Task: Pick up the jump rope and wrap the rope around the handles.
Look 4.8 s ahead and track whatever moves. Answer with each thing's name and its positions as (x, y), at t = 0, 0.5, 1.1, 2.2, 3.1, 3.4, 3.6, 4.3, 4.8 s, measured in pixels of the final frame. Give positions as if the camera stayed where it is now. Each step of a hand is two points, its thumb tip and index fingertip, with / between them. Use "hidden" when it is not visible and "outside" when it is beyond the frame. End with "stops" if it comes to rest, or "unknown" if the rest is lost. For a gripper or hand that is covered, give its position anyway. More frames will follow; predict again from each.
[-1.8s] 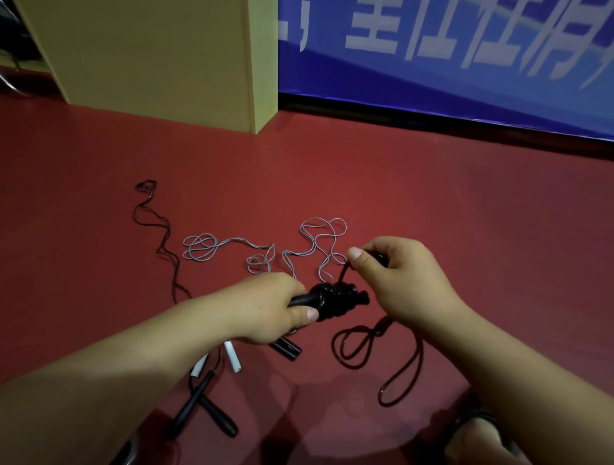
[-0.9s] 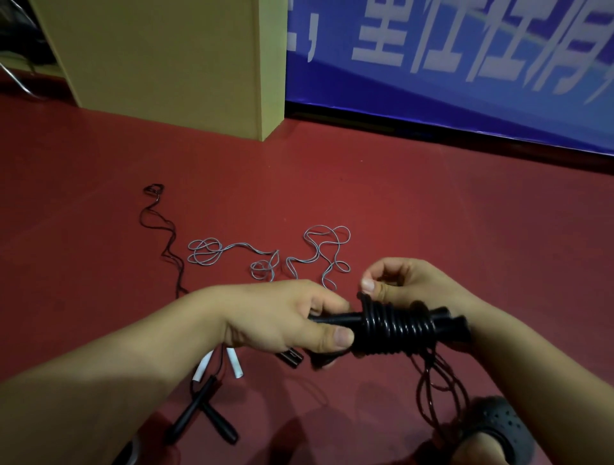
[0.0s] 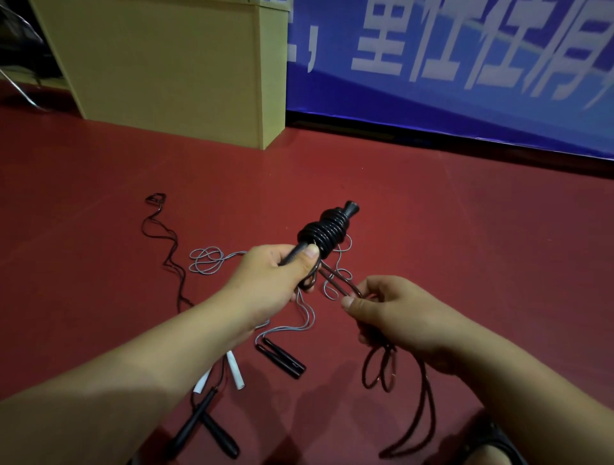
black jump rope with black handles: (323, 233) (313, 236) (323, 277) (368, 256) (302, 228) (293, 217) (277, 210) (294, 252) (338, 338)
left hand: (313, 244)/(315, 271) (302, 249)/(301, 272) (316, 287)/(296, 306) (342, 266)/(344, 287) (286, 236)/(293, 255) (279, 227)/(284, 251) (266, 222)/(272, 246) (275, 260)/(269, 275) (316, 328)/(304, 322)
right hand: (338, 299)/(349, 310) (344, 290)/(362, 311) (337, 282)/(333, 283) (347, 283)/(350, 301) (348, 295)/(324, 305) (353, 295)/(336, 280) (355, 318)/(350, 294) (334, 326)/(339, 346) (357, 288)/(366, 285)

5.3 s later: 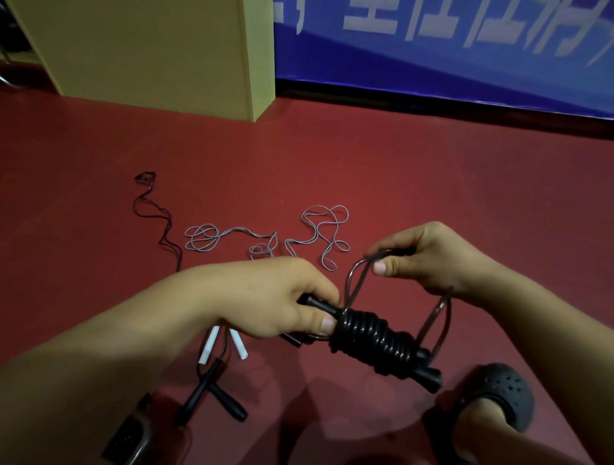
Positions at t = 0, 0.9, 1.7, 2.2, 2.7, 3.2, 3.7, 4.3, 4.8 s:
black jump rope with black handles: (374, 342) (325, 203) (300, 197) (252, 188) (260, 206) (321, 217) (321, 215) (305, 228) (346, 297)
left hand: (335, 323)/(323, 331) (302, 218)/(310, 231) (277, 209)/(286, 223) (243, 202)/(250, 213) (242, 215)/(246, 228) (302, 226)/(303, 239) (293, 223)/(293, 238) (282, 233)/(274, 243) (323, 284)/(314, 287)
right hand: (374, 274)/(365, 258) (324, 281)/(323, 275) (327, 270)/(336, 285) (330, 288)/(344, 295) (378, 228)/(363, 245) (322, 272)/(331, 259) (330, 249)/(333, 269) (302, 291)/(321, 302) (345, 245)/(353, 247)

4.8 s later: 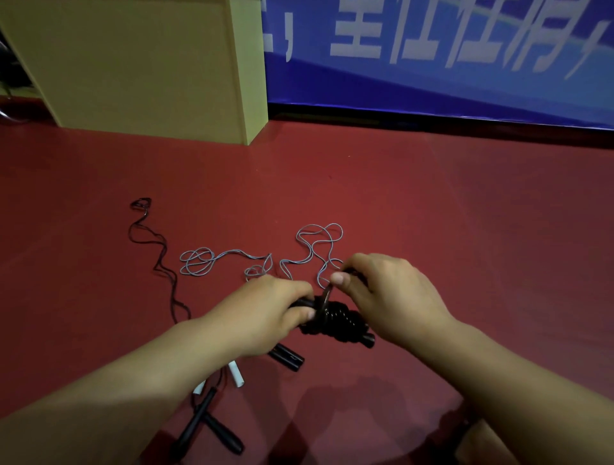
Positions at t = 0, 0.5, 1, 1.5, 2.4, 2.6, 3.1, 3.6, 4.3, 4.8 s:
black jump rope with black handles: (336, 321) (370, 329) (379, 296) (321, 257) (343, 321) (355, 302) (357, 264) (325, 270) (323, 273) (331, 265)
left hand: (312, 309)/(303, 312) (334, 307)/(330, 320) (333, 273)/(331, 297) (288, 241)/(293, 262) (312, 288)/(302, 299) (322, 265)/(320, 276) (335, 227)/(371, 242) (323, 200)/(358, 249) (357, 211)/(354, 245) (364, 212)/(356, 249)
right hand: (332, 269)/(341, 270) (350, 279)/(361, 292) (364, 306)/(360, 313) (310, 327)/(313, 328) (350, 263)/(366, 281) (359, 253)/(362, 278) (371, 233)/(370, 245) (348, 254)/(331, 252) (363, 243)/(365, 260) (373, 218)/(401, 246)

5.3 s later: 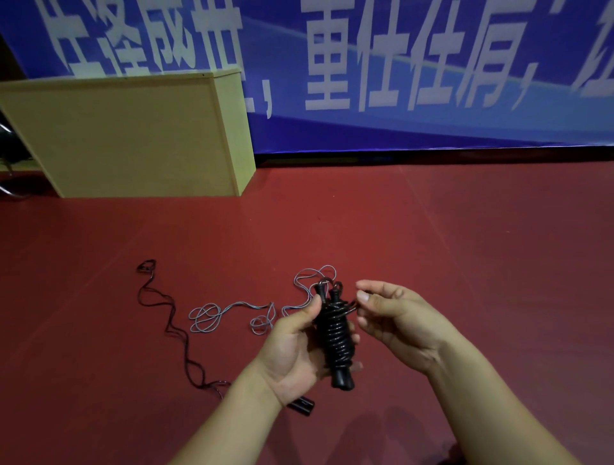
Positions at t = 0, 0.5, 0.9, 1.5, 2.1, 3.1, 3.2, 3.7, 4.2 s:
black jump rope with black handles: (334, 336) (317, 339) (324, 353) (328, 352) (324, 353) (320, 349) (319, 352) (290, 338) (248, 353)
left hand: (328, 299)/(358, 315) (324, 291)/(343, 309) (336, 314)/(336, 322) (342, 317)/(343, 317) (350, 324)/(339, 312) (340, 301)/(340, 314) (340, 303)/(340, 318) (321, 348)/(303, 336) (275, 374)/(252, 349)
right hand: (357, 301)/(352, 286) (337, 298)/(341, 287) (343, 295)/(333, 293) (344, 302)/(337, 299) (340, 300)/(343, 314) (338, 299)/(329, 305) (337, 301)/(339, 310) (314, 320)/(322, 316) (290, 338)/(305, 339)

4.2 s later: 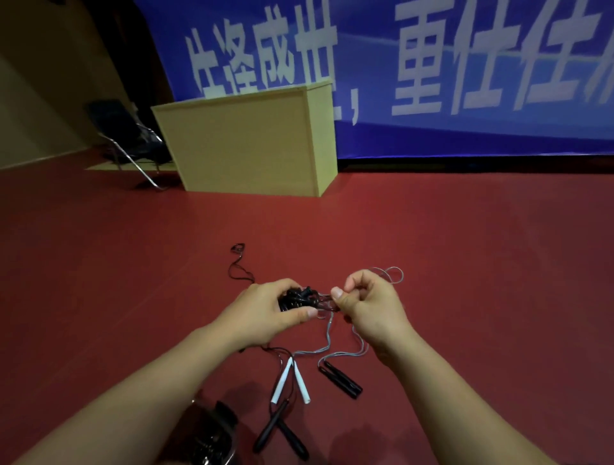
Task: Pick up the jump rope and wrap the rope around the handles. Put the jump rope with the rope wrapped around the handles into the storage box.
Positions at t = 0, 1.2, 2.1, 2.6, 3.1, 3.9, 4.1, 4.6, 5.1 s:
black jump rope with black handles: (300, 300) outside outside outside outside hidden hidden hidden hidden
gray jump rope with black handles: (341, 380) (341, 380) (341, 380) (336, 376) (332, 368) (350, 316) (365, 294) (412, 285) (352, 288)
left hand: (316, 310)/(303, 296) (157, 454)/(161, 461) (246, 386)/(246, 381) (294, 387)/(294, 391) (295, 387)/(298, 392) (300, 325)/(305, 333) (336, 312)/(343, 328) (403, 320)/(416, 328) (348, 315)/(357, 315)
right hand: (333, 291)/(345, 293) (200, 435)/(191, 427) (273, 371)/(276, 368) (326, 381)/(343, 375) (325, 371)/(330, 378) (336, 319)/(337, 331) (352, 296)/(349, 313) (401, 282)/(384, 284) (372, 270)/(382, 288)

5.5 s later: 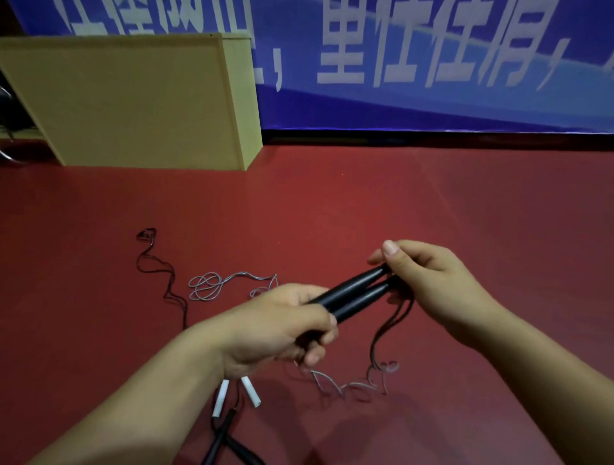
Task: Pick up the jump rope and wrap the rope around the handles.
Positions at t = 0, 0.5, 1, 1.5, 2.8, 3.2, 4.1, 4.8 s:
gray jump rope with black handles: (349, 297) (321, 235) (313, 245) (288, 236) (308, 335) (342, 338) (355, 357) (284, 306)
left hand: (335, 324)/(352, 320) (331, 260)/(334, 266) (319, 234)/(332, 239) (293, 238)/(288, 257) (318, 348)/(322, 355) (345, 339)/(354, 363) (353, 391)/(368, 385) (290, 315)/(296, 313)
right hand: (385, 244)/(370, 265) (357, 241)/(347, 262) (329, 273)/(309, 289) (323, 285)/(322, 324) (417, 279)/(408, 281) (424, 276)/(419, 276) (381, 295)/(376, 296) (334, 335)/(336, 345)

